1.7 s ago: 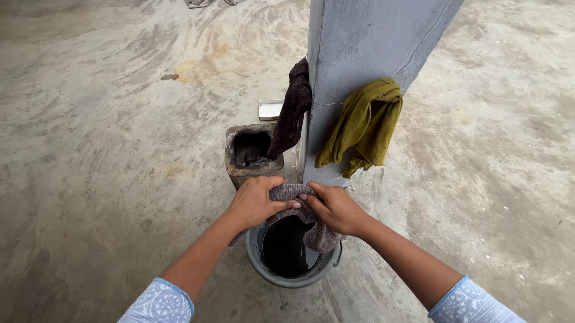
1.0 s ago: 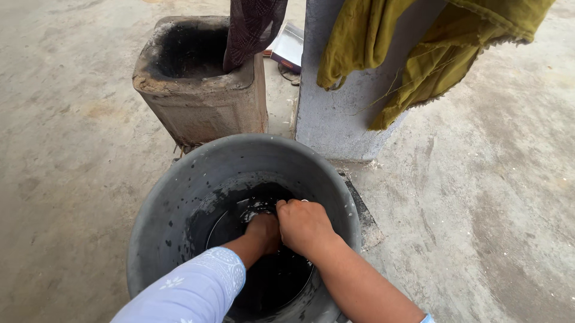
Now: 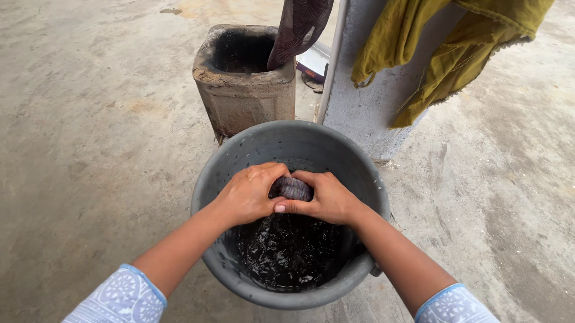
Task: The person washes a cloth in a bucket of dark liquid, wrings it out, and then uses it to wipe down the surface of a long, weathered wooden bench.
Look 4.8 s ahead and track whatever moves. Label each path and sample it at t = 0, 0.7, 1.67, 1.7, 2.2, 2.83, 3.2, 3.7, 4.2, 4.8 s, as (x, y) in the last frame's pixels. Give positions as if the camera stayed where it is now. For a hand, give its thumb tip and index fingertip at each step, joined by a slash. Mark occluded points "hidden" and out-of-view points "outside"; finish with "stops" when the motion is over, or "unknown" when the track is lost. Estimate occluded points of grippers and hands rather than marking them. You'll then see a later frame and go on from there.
grey-purple knit cloth: (291, 188) hidden (298, 189) (295, 200) (317, 194) (307, 220) (286, 198) (333, 269) (287, 210) (312, 180)
left hand: (284, 203)/(279, 186) (293, 224)/(289, 220) (275, 208)/(272, 188) (275, 208)/(270, 187) (290, 193)/(292, 175) (296, 201)/(307, 180) (293, 235)/(295, 207) (300, 224)/(331, 207) (285, 238)/(289, 161) (292, 222)/(293, 148)
right hand: (285, 209)/(291, 187) (303, 256)/(305, 246) (327, 195)/(330, 166) (328, 206)/(333, 168) (299, 194)/(294, 185) (305, 237)/(312, 213) (303, 222)/(298, 186) (288, 277)/(285, 282) (304, 198)/(297, 177) (311, 194)/(325, 159)

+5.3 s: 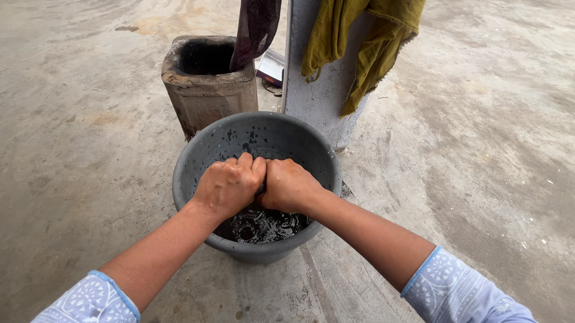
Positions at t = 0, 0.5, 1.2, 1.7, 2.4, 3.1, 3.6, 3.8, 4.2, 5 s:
grey-purple knit cloth: (262, 188) (256, 190) (254, 183) (255, 179) (243, 156) hidden hidden hidden hidden hidden
left hand: (251, 168)/(249, 172) (245, 187)/(242, 181) (242, 186)/(251, 170) (246, 183)/(252, 167) (233, 167)/(235, 132) unknown
right hand: (258, 202)/(264, 187) (262, 197)/(263, 177) (257, 193)/(263, 171) (260, 191)/(263, 172) (251, 174)/(248, 134) unknown

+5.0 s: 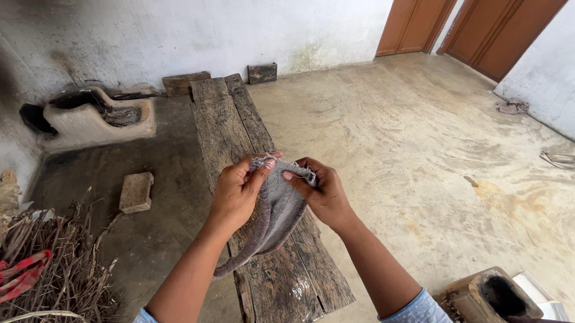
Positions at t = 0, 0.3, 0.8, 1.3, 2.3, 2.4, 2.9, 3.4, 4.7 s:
grey-purple knit cloth: (279, 205) (251, 170) (221, 128) (220, 98) (211, 27) (214, 23) (223, 18) (258, 9) (265, 65)
left hand: (274, 164)/(281, 158) (231, 129)/(226, 153) (217, 107)/(218, 115) (201, 68)/(204, 67) (203, 10)/(208, 5) (204, 11)/(211, 14) outside/(226, 11) outside/(257, 5) (275, 47)/(278, 54)
right hand: (282, 181)/(286, 176) (271, 142)/(264, 139) (243, 102)/(240, 105) (234, 89)/(234, 81) (222, 22)/(221, 21) (227, 9)/(226, 12) outside/(228, 0) outside (264, 64)/(269, 67)

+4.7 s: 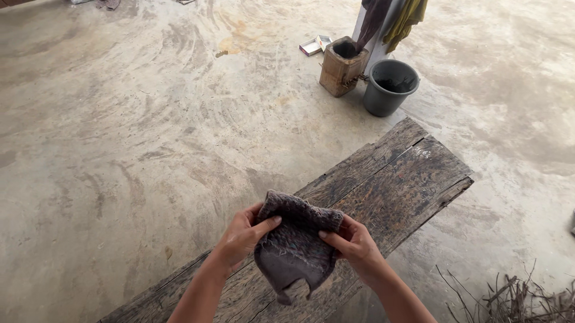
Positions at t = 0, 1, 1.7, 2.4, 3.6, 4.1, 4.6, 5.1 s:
grey-purple knit cloth: (296, 242) (329, 203) (320, 206) (271, 221) (330, 204) (315, 192) (315, 191) (353, 177)
left hand: (277, 214)/(282, 210) (349, 187)/(342, 170) (339, 203)/(333, 185) (284, 222)/(280, 205) (292, 197)/(284, 184) stops
right hand: (322, 232)/(320, 222) (355, 198)/(355, 182) (354, 196)/(356, 181) (352, 201)/(353, 186) (349, 203)/(355, 191) (305, 195)/(307, 178) (319, 196)/(316, 182) (342, 177)/(348, 174)

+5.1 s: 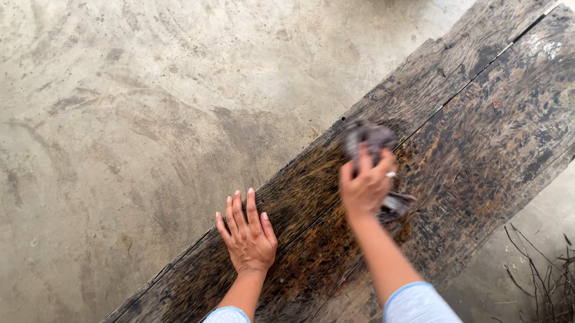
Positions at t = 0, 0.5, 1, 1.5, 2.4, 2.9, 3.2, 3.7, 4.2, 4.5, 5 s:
grey-purple knit cloth: (373, 157) (417, 158) (299, 265) (448, 211) (372, 287) (392, 229) (297, 292) (351, 224) (294, 230) (258, 255) (297, 243)
left hand: (263, 213)/(250, 191) (263, 212)/(248, 189) (261, 209)/(246, 187) (283, 219)/(259, 195) (333, 279)/(303, 231) (255, 317)/(215, 275) (256, 317)/(217, 277) (235, 312)/(220, 276) (171, 282)/(174, 292) (169, 283)/(170, 281) (175, 281)/(175, 276)
right hand: (354, 163)/(364, 156) (412, 168)/(415, 150) (304, 288)/(302, 261) (443, 229)/(447, 212) (375, 315)/(375, 290) (383, 247)/(380, 227) (291, 322)/(285, 296) (336, 247)/(343, 224) (292, 258)/(277, 248) (247, 278)/(254, 256) (282, 263)/(293, 245)

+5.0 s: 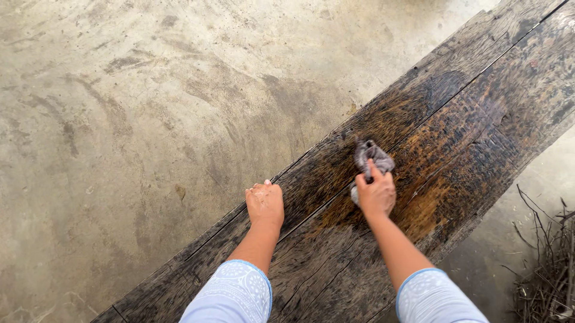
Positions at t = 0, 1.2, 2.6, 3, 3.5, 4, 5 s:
grey-purple knit cloth: (371, 164) (355, 147) (315, 177) (305, 188) (290, 213) (223, 287) (260, 212)
left hand: (270, 191)/(266, 190) (272, 182)/(264, 187) (261, 238)/(225, 221) (230, 276)/(189, 259) (215, 301)/(179, 275) (202, 297)/(177, 273) (213, 297)/(180, 270)
right hand: (363, 177)/(370, 164) (358, 154)/(354, 146) (322, 189)/(310, 168) (297, 207)/(300, 182) (293, 228)/(285, 206) (241, 309)/(221, 280) (266, 225)/(256, 206)

